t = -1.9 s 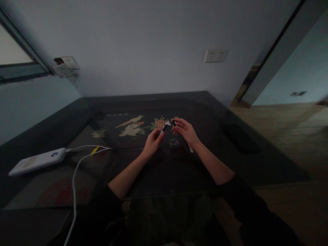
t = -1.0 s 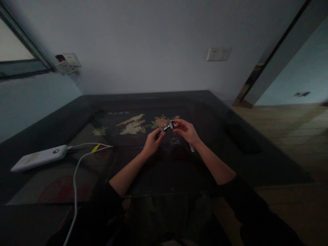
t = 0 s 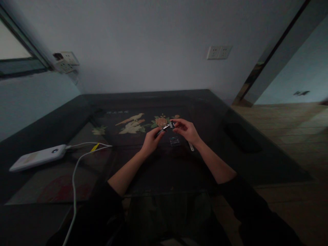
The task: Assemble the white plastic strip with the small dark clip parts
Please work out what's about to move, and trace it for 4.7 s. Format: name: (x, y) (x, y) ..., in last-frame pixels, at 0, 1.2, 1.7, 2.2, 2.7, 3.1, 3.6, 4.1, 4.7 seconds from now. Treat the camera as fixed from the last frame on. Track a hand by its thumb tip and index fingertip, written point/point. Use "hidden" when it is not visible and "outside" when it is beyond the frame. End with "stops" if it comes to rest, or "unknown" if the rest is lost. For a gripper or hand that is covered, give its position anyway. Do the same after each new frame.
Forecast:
right hand: (171, 130)/(170, 121) (171, 131)/(170, 123) (171, 131)/(170, 123) (172, 130)/(170, 122) (172, 133)/(171, 129) (171, 129)/(168, 123) (171, 132)/(169, 125) (170, 132)/(168, 125) (170, 136)/(169, 130)

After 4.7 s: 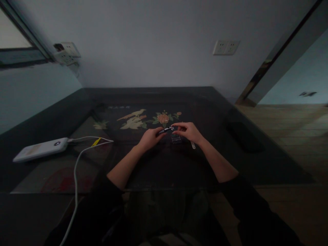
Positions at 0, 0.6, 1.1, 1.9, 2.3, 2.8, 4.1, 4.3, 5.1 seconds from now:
black and silver razor: (166, 130) (163, 124) (167, 126) (191, 127) (192, 132) (188, 133) (193, 136) stops
white plastic strip: (193, 144) (193, 144) (193, 144) (193, 144) (193, 144) (193, 144) (185, 134) stops
left hand: (165, 134)/(164, 135) (166, 128)/(166, 132) (170, 130)/(169, 135) (172, 138)/(174, 137) (175, 143)/(176, 133) (172, 142)/(174, 135) (189, 151)/(189, 150) (189, 152)/(188, 151) (186, 151)/(186, 150)
right hand: (172, 133)/(171, 127) (173, 125)/(171, 119) (169, 127)/(166, 127) (187, 118)/(188, 125) (185, 126)/(188, 131) (182, 127)/(185, 132) (190, 130)/(192, 135) (190, 130)/(193, 135) (191, 127)/(194, 129)

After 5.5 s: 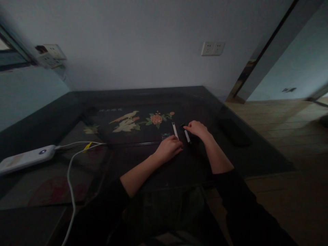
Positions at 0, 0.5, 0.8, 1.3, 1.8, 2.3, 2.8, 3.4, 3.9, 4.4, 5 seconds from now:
white plastic strip: (176, 133) (176, 133) (176, 132) (177, 145) stops
left hand: (181, 150)/(182, 148) (180, 148)/(181, 148) (178, 142)/(180, 141) (162, 132)/(163, 132) (162, 136)/(165, 134) (163, 136)/(164, 134) (163, 136)/(165, 134) (163, 135)/(165, 134) (164, 131)/(165, 132) (166, 127)/(165, 130) (167, 125)/(167, 128)
right hand: (184, 127)/(187, 130) (183, 130)/(186, 132) (182, 128)/(186, 131) (170, 131)/(171, 131) (168, 135)/(167, 134) (168, 135)/(166, 134) (167, 135)/(167, 134) (167, 135)/(167, 134) (168, 132)/(168, 132) (167, 128)/(169, 129) (167, 127)/(166, 126)

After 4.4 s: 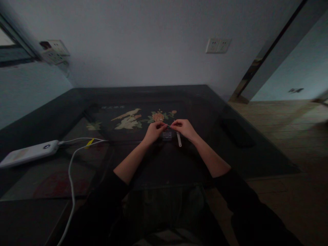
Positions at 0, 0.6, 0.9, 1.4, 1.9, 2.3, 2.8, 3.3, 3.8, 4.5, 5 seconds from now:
small dark razor cartridge: (169, 126) (169, 124) (169, 127) (168, 129) (168, 126) (170, 123) (167, 130) (167, 133) stops
left hand: (168, 126)/(167, 128) (169, 123)/(169, 126) (169, 125)/(170, 128) (170, 127)/(170, 129) (167, 123)/(169, 128) (164, 121)/(161, 128) (165, 129)/(165, 130) (164, 133)/(165, 134) stops
right hand: (169, 127)/(171, 127) (169, 125)/(168, 124) (167, 126)/(168, 127) (166, 130)/(167, 129) (167, 126)/(169, 127) (171, 121)/(173, 123) (167, 130)/(168, 131) (167, 132)/(168, 133) stops

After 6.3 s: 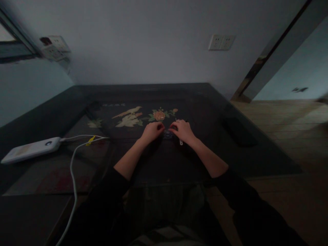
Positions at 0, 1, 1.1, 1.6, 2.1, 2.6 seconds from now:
small clear plastic cartridge case: (168, 135) (179, 122) (186, 119) (199, 128) stops
left hand: (163, 128)/(164, 130) (168, 127)/(170, 124) (171, 130)/(174, 127) (181, 142)/(184, 135) (183, 146)/(184, 137) (182, 147)/(184, 137)
right hand: (168, 130)/(170, 128) (177, 126)/(178, 120) (183, 123)/(184, 117) (198, 133)/(197, 127) (197, 134)/(195, 126) (197, 135)/(194, 127)

